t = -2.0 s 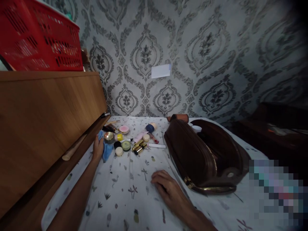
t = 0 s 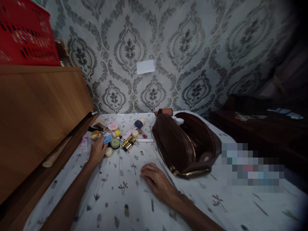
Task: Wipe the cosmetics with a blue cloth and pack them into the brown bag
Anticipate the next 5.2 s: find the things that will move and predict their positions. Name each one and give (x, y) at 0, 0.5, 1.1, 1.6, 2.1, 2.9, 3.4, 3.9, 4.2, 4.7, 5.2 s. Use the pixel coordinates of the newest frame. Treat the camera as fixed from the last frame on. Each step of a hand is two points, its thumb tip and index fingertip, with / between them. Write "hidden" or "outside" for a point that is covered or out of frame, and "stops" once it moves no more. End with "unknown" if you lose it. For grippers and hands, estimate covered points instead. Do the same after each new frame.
blue cloth: (107, 139) (110, 142) (109, 140) (109, 136) (132, 143) (126, 155) (127, 154) (127, 154) (126, 156) (122, 156) (122, 156)
left hand: (107, 142)/(108, 140) (109, 144)/(111, 142) (109, 142)/(109, 143) (108, 138)/(110, 136) (131, 146)/(136, 142) (135, 155)/(140, 153) unknown
right hand: (146, 176)/(140, 180) (145, 176)/(140, 181) (146, 189)/(140, 190) (141, 184)/(135, 180) (135, 178)/(129, 173) (135, 180)/(131, 179) unknown

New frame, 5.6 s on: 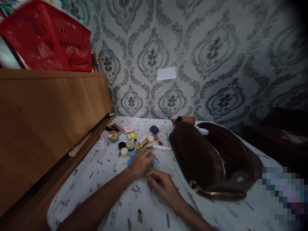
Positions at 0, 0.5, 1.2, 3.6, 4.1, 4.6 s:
blue cloth: (136, 158) (109, 129) (106, 135) hidden hidden (147, 163)
small yellow jar: (132, 136) (132, 136) (132, 136) hidden hidden (159, 159)
left hand: (150, 161)/(153, 160) (107, 131)/(109, 127) (105, 139)/(102, 137) unknown

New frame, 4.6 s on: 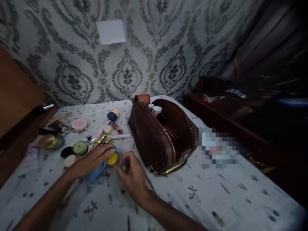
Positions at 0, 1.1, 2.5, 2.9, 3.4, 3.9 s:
blue cloth: (98, 170) (103, 166) (100, 156) (97, 159) (91, 190) (95, 192)
small yellow jar: (112, 158) (111, 167) (119, 155) stops
small amber bottle with black and gold cap: (106, 142) (106, 142) (106, 142) (106, 142) (114, 152) (112, 175)
left hand: (113, 150)/(116, 148) (106, 156)/(110, 154) (101, 155)/(102, 152) (98, 158)/(100, 152) (103, 171)/(99, 163) (106, 168)/(108, 156)
right hand: (118, 167)/(120, 162) (113, 172)/(112, 161) (117, 161)/(118, 154) (117, 163)/(120, 149) (115, 164)/(114, 161) (108, 174)/(113, 178)

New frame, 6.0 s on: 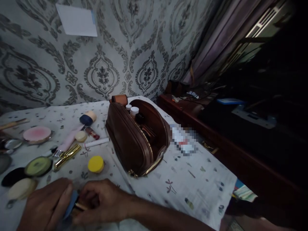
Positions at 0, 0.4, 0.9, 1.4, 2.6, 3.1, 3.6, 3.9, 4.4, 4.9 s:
blue cloth: (70, 205) (58, 223) outside outside (71, 229) (58, 225) (69, 230) (70, 218) outside outside
small amber bottle with black and gold cap: (81, 206) (74, 210) outside outside (81, 187) (75, 192) (80, 187) (79, 183) (79, 191) (137, 159)
left hand: (69, 188)/(69, 199) (68, 182)/(56, 208) (41, 195)/(56, 211) (43, 185)/(63, 205) (79, 197)/(83, 191) (51, 185)/(66, 188) (78, 196)/(83, 183) (66, 184)/(74, 183) (63, 190)/(74, 199) (127, 186)/(135, 169)
right hand: outside/(81, 209) (60, 230)/(76, 208) outside outside/(63, 228) (80, 191)/(85, 185) (78, 195)/(79, 180) (87, 178)/(88, 174) (81, 187)/(88, 176) (81, 191)/(91, 180) (150, 156)/(143, 142)

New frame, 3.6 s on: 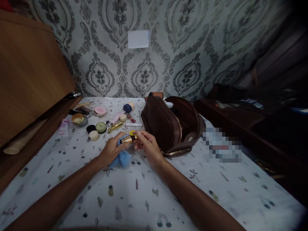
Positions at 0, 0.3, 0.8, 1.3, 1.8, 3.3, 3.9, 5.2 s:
blue cloth: (121, 158) (121, 154) (122, 157) (153, 166) (185, 169) (182, 169) (181, 171) (174, 178)
small amber bottle with black and gold cap: (129, 139) (128, 137) (131, 138) (177, 117) (196, 118) hidden hidden hidden
left hand: (129, 141)/(129, 140) (123, 134)/(123, 138) (125, 133)/(125, 144) (164, 138)/(167, 139) (189, 162)/(189, 148) (181, 165)/(189, 151) (181, 165)/(187, 150) (183, 162)/(189, 148)
right hand: (137, 131)/(133, 135) (135, 133)/(134, 135) (136, 133)/(137, 136) (187, 112)/(182, 109) (197, 117)/(196, 115) (193, 127)/(191, 130) (190, 125)/(189, 129) (191, 127)/(188, 129)

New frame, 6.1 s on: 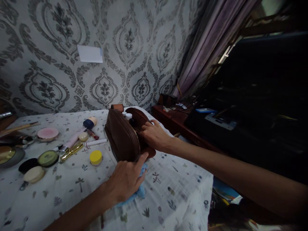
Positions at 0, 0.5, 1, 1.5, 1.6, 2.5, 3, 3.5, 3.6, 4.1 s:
blue cloth: (137, 191) (137, 190) (137, 190) (137, 190) (137, 190) (107, 185) (71, 197) (31, 141) (39, 138) (54, 140)
left hand: (143, 170)/(146, 153) (142, 171)/(146, 154) (142, 171)/(147, 154) (142, 170)/(147, 154) (143, 170)/(147, 154) (120, 162)/(123, 158) (84, 168)/(90, 163) (35, 121)/(35, 119) (45, 122)/(41, 120) (59, 130)/(51, 129)
right hand: (144, 136)/(144, 139) (146, 136)/(146, 138) (145, 137)/(145, 140) (145, 137)/(144, 140) (144, 137)/(143, 139) (143, 139)/(142, 140) (141, 143)/(138, 145) (87, 188)/(83, 195) stops

